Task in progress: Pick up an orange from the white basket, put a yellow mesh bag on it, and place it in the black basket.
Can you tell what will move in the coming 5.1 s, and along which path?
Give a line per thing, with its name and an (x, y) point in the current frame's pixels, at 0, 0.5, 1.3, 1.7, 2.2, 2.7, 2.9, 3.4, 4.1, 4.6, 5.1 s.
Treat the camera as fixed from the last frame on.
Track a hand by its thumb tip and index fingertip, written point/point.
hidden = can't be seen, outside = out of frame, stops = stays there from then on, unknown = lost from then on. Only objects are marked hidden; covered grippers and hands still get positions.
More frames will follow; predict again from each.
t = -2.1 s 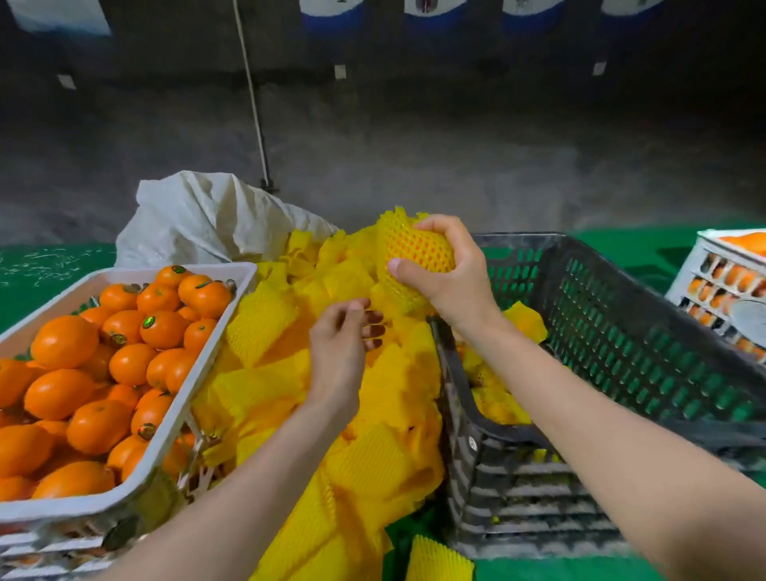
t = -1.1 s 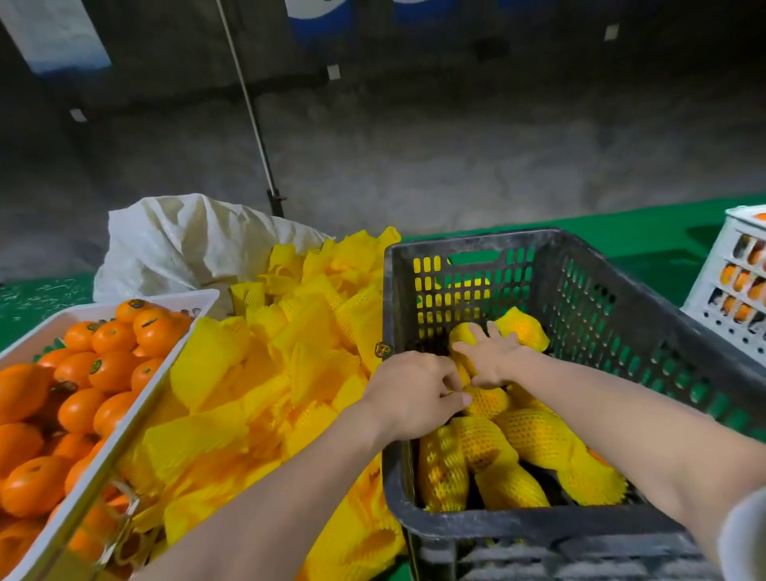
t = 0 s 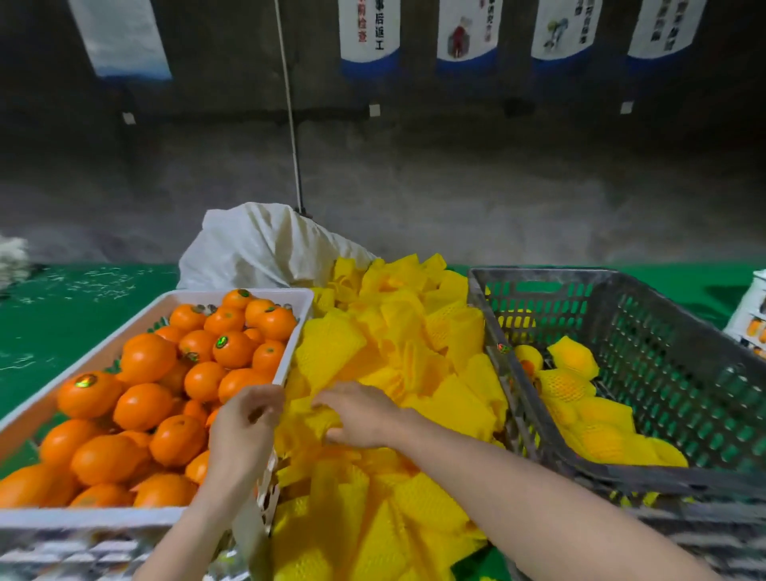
orange: (148, 357) (148, 357) (143, 352) (158, 354) (178, 338) (223, 349) (243, 352) (340, 358) (403, 390) (400, 396) (399, 390)
yellow mesh sleeve: (321, 419) (325, 395) (195, 400) (183, 409) (197, 401) (225, 381) (252, 380) (367, 386) (412, 406) (400, 400) (399, 391)
left hand: (270, 412)/(287, 391) (316, 403)/(310, 395) (166, 354)/(154, 339) (157, 372)/(148, 341) (179, 340)/(160, 306) (220, 329)/(236, 334) (243, 330)/(243, 331) (354, 357)/(353, 335) (383, 366)/(421, 369) (375, 358)/(406, 368) (356, 346)/(353, 396)
right hand: (325, 434)/(315, 399) (330, 366)/(324, 344) (202, 356)/(210, 359) (190, 362)/(195, 369) (205, 350)/(203, 364) (220, 331)/(218, 348) (246, 329)/(238, 347) (370, 331)/(367, 348) (437, 352)/(428, 370) (417, 360)/(408, 382) (416, 346)/(395, 360)

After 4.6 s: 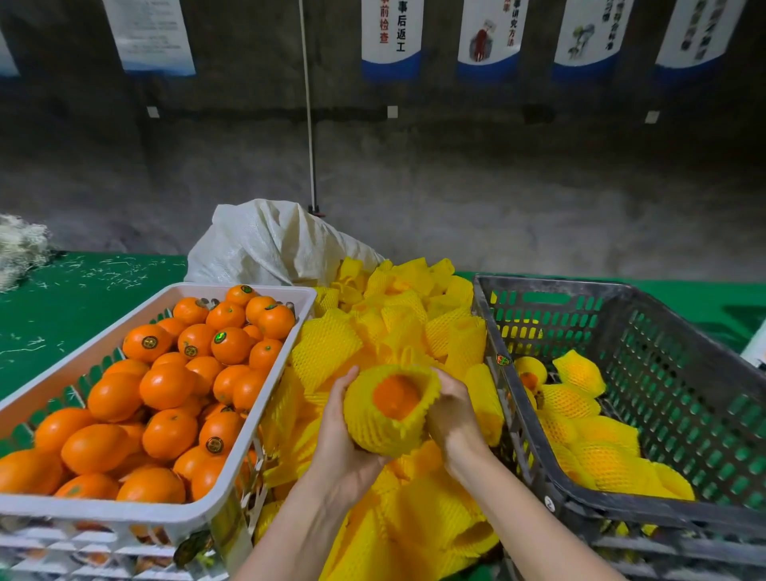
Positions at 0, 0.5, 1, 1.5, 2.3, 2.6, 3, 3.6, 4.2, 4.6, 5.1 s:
orange: (393, 404) (391, 398) (394, 405) (383, 417) (453, 330) (566, 318) (551, 391) hidden hidden hidden hidden
yellow mesh sleeve: (390, 409) (389, 399) (394, 405) (382, 418) (450, 329) (563, 318) (549, 389) hidden hidden hidden hidden
yellow mesh sleeve: hidden hidden hidden hidden hidden hidden hidden hidden (381, 423) (328, 405) (254, 375)
left hand: (366, 364)/(398, 376) (348, 351)/(341, 402) (349, 358)/(363, 393) (375, 360)/(408, 392) (389, 309)/(420, 311) (543, 360)/(552, 357) (535, 371)/(548, 372) (395, 363)/(411, 352) (372, 448)/(361, 397) (329, 408)/(316, 399) (255, 397)/(246, 395)
right hand: (411, 368)/(400, 391) (409, 353)/(387, 367) (403, 365)/(386, 371) (400, 376)/(397, 377) (423, 344)/(444, 294) (549, 332)/(558, 299) (553, 411)/(528, 370) (439, 345)/(428, 332) (394, 414)/(384, 400) (341, 382)/(356, 363) (277, 347)/(278, 347)

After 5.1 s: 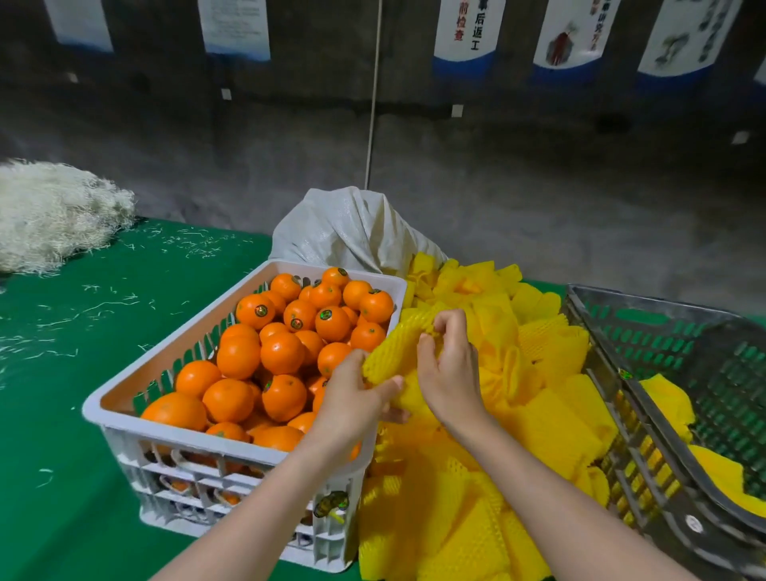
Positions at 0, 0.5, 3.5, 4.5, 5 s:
orange with sticker: (333, 322) (334, 321) (473, 387) (483, 379) (489, 375)
yellow mesh sleeve: (401, 353) (330, 379) (476, 388) (486, 379) (491, 374)
left hand: (401, 375)/(392, 371) (337, 317)/(326, 310) unknown
right hand: (423, 331)/(428, 330) (355, 349)/(347, 343) (509, 343)/(475, 356) unknown

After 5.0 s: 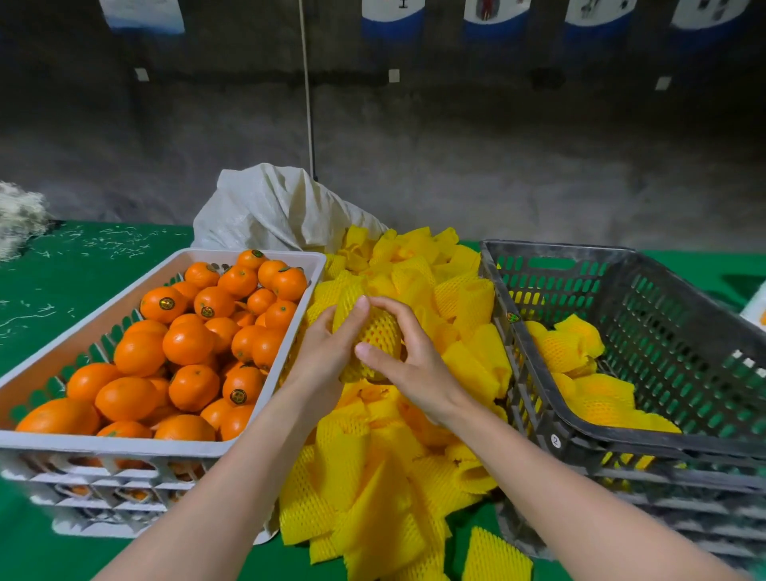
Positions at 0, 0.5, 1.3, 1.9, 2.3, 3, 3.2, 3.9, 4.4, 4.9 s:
orange with sticker: (375, 335) (556, 254) (566, 348) hidden hidden hidden hidden hidden hidden hidden
yellow mesh sleeve: (371, 334) (550, 253) (563, 348) hidden hidden hidden hidden hidden hidden hidden
orange with sticker: (290, 284) (290, 284) (290, 284) (290, 284) (290, 284) (290, 284) (290, 284) (244, 274) (252, 302) (330, 343)
yellow mesh sleeve: hidden hidden hidden hidden (400, 361) (259, 344) (222, 340) (217, 363) (233, 381) (350, 367)
left hand: (369, 295)/(352, 302) (488, 277)/(503, 275) (560, 312)/(579, 322) (352, 320)/(368, 325) (368, 355)/(352, 335) (269, 302)/(245, 322) (240, 266)/(237, 285) (259, 274)/(254, 264) (252, 292)/(260, 305) (304, 304)/(361, 321)

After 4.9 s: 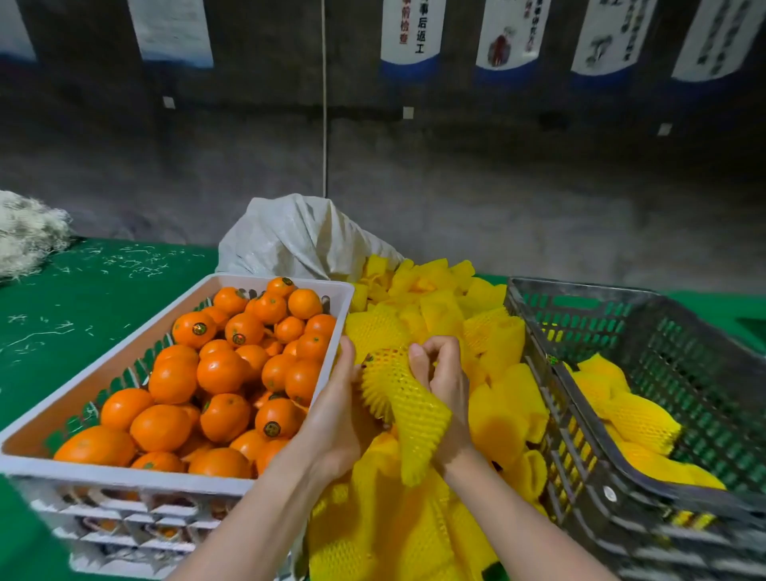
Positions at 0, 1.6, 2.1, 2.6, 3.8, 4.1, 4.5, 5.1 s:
orange with sticker: (383, 381) (410, 401) (411, 401) (411, 402) (597, 352) hidden hidden hidden
yellow mesh sleeve: (405, 407) (408, 401) (409, 401) (410, 402) (592, 351) hidden hidden hidden
left hand: (359, 341)/(413, 360) (371, 356)/(380, 392) unknown
right hand: (412, 343)/(420, 359) (411, 356)/(387, 380) unknown

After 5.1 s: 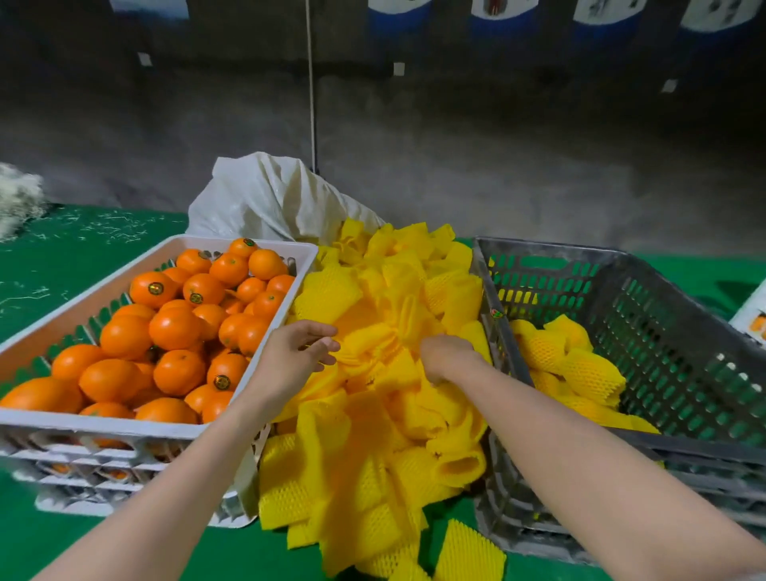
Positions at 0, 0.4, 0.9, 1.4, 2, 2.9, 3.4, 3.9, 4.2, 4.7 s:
orange: hidden (266, 305) (266, 305) (264, 305) (219, 272) (279, 327) (313, 342) (330, 348) (335, 357) (347, 349)
yellow mesh sleeve: hidden (341, 352) (230, 353) (209, 377) (196, 368) (293, 394) (345, 383) (329, 372) (346, 361) (350, 349)
left hand: (328, 336)/(337, 330) (331, 330)/(330, 335) (234, 314)/(215, 333) (265, 307)/(252, 302) (236, 269)/(222, 259) (273, 308)/(289, 304) (336, 380)/(336, 320) (316, 325)/(346, 334) (312, 314)/(347, 316) (305, 303)/(309, 346)
right hand: (433, 369)/(428, 352) (345, 343)/(339, 287) (241, 327)/(251, 326) (224, 336)/(210, 321) (221, 328)/(210, 324) (293, 352)/(288, 343) (363, 330)/(357, 335) (353, 313)/(363, 336) (366, 297)/(377, 331) (374, 311)/(334, 336)

